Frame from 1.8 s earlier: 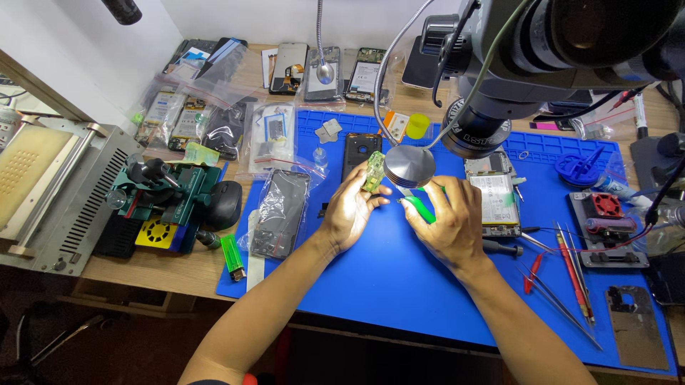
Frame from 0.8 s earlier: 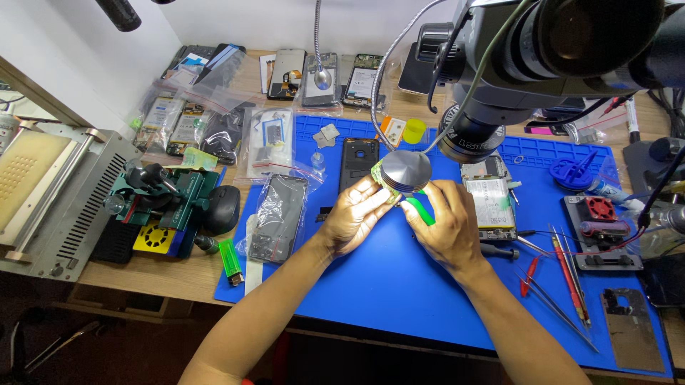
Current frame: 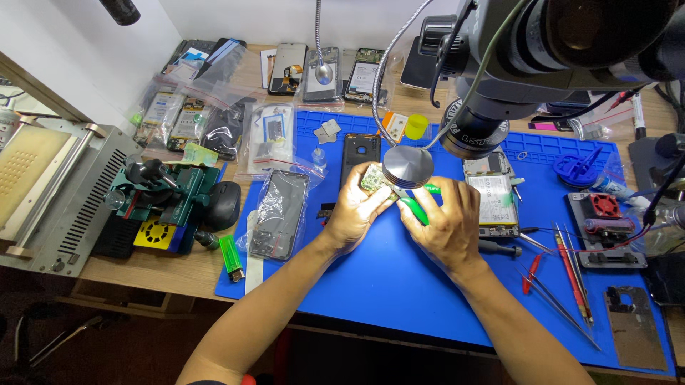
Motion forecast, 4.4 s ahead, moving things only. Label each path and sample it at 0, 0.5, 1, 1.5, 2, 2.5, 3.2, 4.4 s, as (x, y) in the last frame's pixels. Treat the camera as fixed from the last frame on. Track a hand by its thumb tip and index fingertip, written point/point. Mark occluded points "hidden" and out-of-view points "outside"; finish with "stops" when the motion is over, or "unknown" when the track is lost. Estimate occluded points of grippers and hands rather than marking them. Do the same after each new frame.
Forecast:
left hand: (388, 190)/(379, 162) (392, 188)/(385, 162) (391, 187)/(385, 164) (389, 188)/(383, 165) (390, 187)/(386, 165) (390, 188)/(389, 170) (392, 188)/(394, 179) (394, 188)/(399, 185)

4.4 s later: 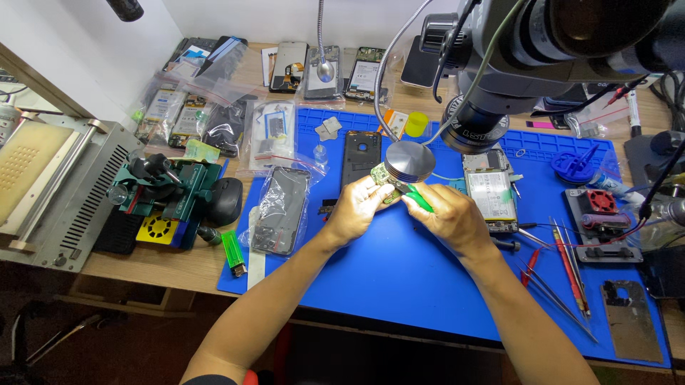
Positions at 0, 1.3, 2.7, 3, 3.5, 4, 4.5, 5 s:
green-handled cutting pliers: (417, 197) (425, 197) (427, 199) (432, 201) (428, 199) stops
left hand: (396, 183)/(400, 180) (392, 189)/(396, 186) (401, 193)/(407, 187) (402, 201)/(408, 195) (397, 191)/(402, 183) (395, 189)/(397, 173) (400, 190)/(401, 180) (398, 191)/(401, 186)
right hand: (407, 203)/(415, 187) (414, 200)/(418, 186) (421, 202)/(421, 191) (426, 201)/(423, 203) (416, 202)/(416, 185) (411, 200)/(425, 181) (406, 198)/(425, 183) (414, 200)/(419, 188)

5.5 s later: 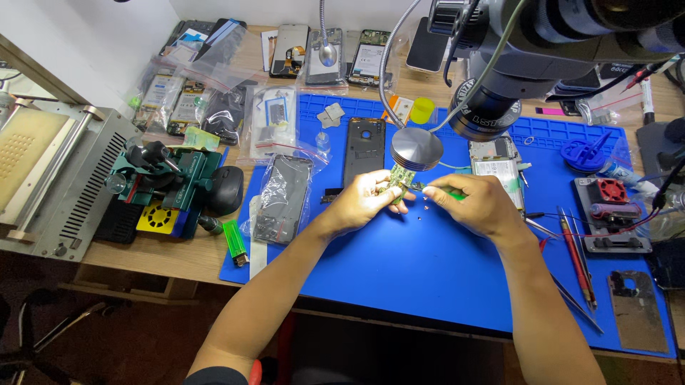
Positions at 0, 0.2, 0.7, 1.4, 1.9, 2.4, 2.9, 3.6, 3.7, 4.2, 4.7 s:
small green circuit board: (400, 180) (385, 169) (379, 163) (384, 172) (383, 171) (382, 171) (382, 172) (382, 172) (382, 172) (384, 180) (395, 186)
green-handled cutting pliers: (441, 191) (436, 187) (436, 184) (428, 185) (427, 184) (425, 185) (425, 184) (424, 184) (423, 185) (421, 189) (435, 197)
left hand: (402, 189)/(410, 187) (390, 173)/(393, 163) (384, 165)/(380, 155) (393, 174)/(388, 153) (396, 176)/(394, 153) (399, 176)/(397, 157) (401, 176)/(398, 158) (401, 176)/(399, 157) (401, 176)/(398, 158) (404, 186)/(405, 170) (389, 187)/(390, 169)
right hand: (425, 189)/(427, 186) (425, 191)/(429, 171) (420, 186)/(436, 164) (412, 184)/(430, 166) (411, 185)/(430, 170) (408, 186)/(427, 174) (408, 186)/(426, 173) (408, 185)/(425, 171) (408, 186)/(425, 171) (413, 195)/(424, 175) (419, 197)/(434, 226)

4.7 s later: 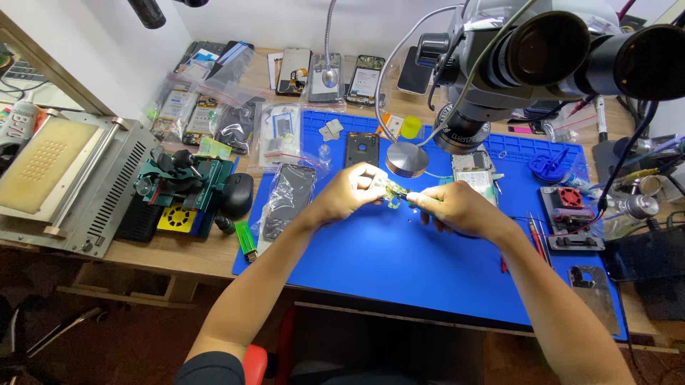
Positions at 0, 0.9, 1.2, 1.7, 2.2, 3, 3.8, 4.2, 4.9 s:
small green circuit board: (390, 190) (378, 174) (377, 174) (375, 177) (382, 179) (380, 176) (376, 169) (378, 171) (373, 168)
green-handled cutting pliers: (424, 199) (408, 194) (406, 194) (404, 195) (417, 192) (416, 196) (406, 193) (411, 193) (399, 193)
left hand: (385, 191)/(385, 176) (381, 177)/(381, 160) (384, 178)/(379, 160) (390, 180)/(386, 162) (391, 184)/(392, 166) (387, 179)/(384, 159) (385, 177)/(383, 157) (380, 178)/(382, 163) (378, 173)/(379, 157)
right hand: (411, 198)/(423, 223) (396, 193)/(416, 182) (392, 194)/(415, 183) (390, 195)/(410, 186) (408, 195)/(416, 186) (401, 195)/(422, 180) (390, 192)/(403, 188) (395, 189)/(399, 187) (384, 192)/(405, 188)

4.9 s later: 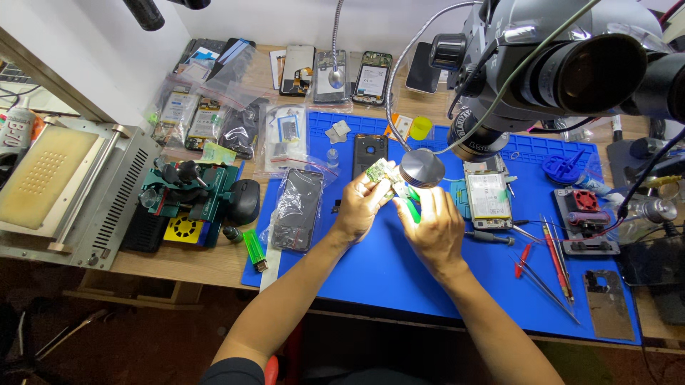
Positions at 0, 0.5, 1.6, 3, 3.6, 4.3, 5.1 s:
small green circuit board: (383, 174) (385, 179) (385, 173) (387, 182) (392, 182) stops
green-handled cutting pliers: (411, 202) (427, 207) (412, 199) (427, 201) (424, 201) (423, 200) (433, 201)
left hand: (389, 180)/(389, 163) (385, 182)/(391, 162) (392, 181)/(391, 162) (389, 186)/(390, 164) (397, 191)/(397, 159) (399, 193)/(399, 166) (390, 185)/(396, 166)
right hand: (396, 200)/(417, 196) (407, 203)/(439, 192) (394, 196)/(417, 193) (414, 202)/(432, 191) (413, 199)/(432, 192) (424, 201)/(416, 210) (419, 201)/(436, 187)

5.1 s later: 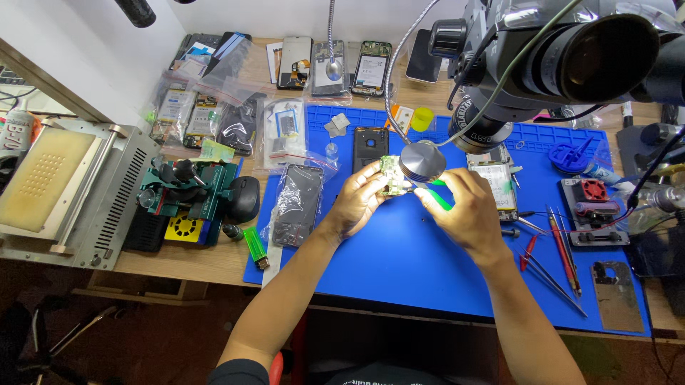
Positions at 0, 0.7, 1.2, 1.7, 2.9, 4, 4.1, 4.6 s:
small green circuit board: (394, 176) (392, 175) (394, 177) (395, 178) (390, 169) (383, 170) stops
green-handled cutting pliers: (435, 194) (429, 192) (428, 196) (433, 196) (426, 191) (415, 194) stops
left hand: (390, 179)/(396, 158) (384, 172)/(395, 156) (386, 173)/(395, 155) (387, 174)/(399, 152) (392, 178)/(394, 162) (388, 175)/(391, 161) (385, 175)/(388, 159) (387, 176)/(380, 146)
right hand: (420, 194)/(437, 180) (414, 190)/(435, 183) (412, 196)/(429, 186) (417, 194)/(433, 182) (408, 189)/(413, 187) (397, 192)/(426, 187) (401, 193)/(428, 183) (403, 189)/(423, 188)

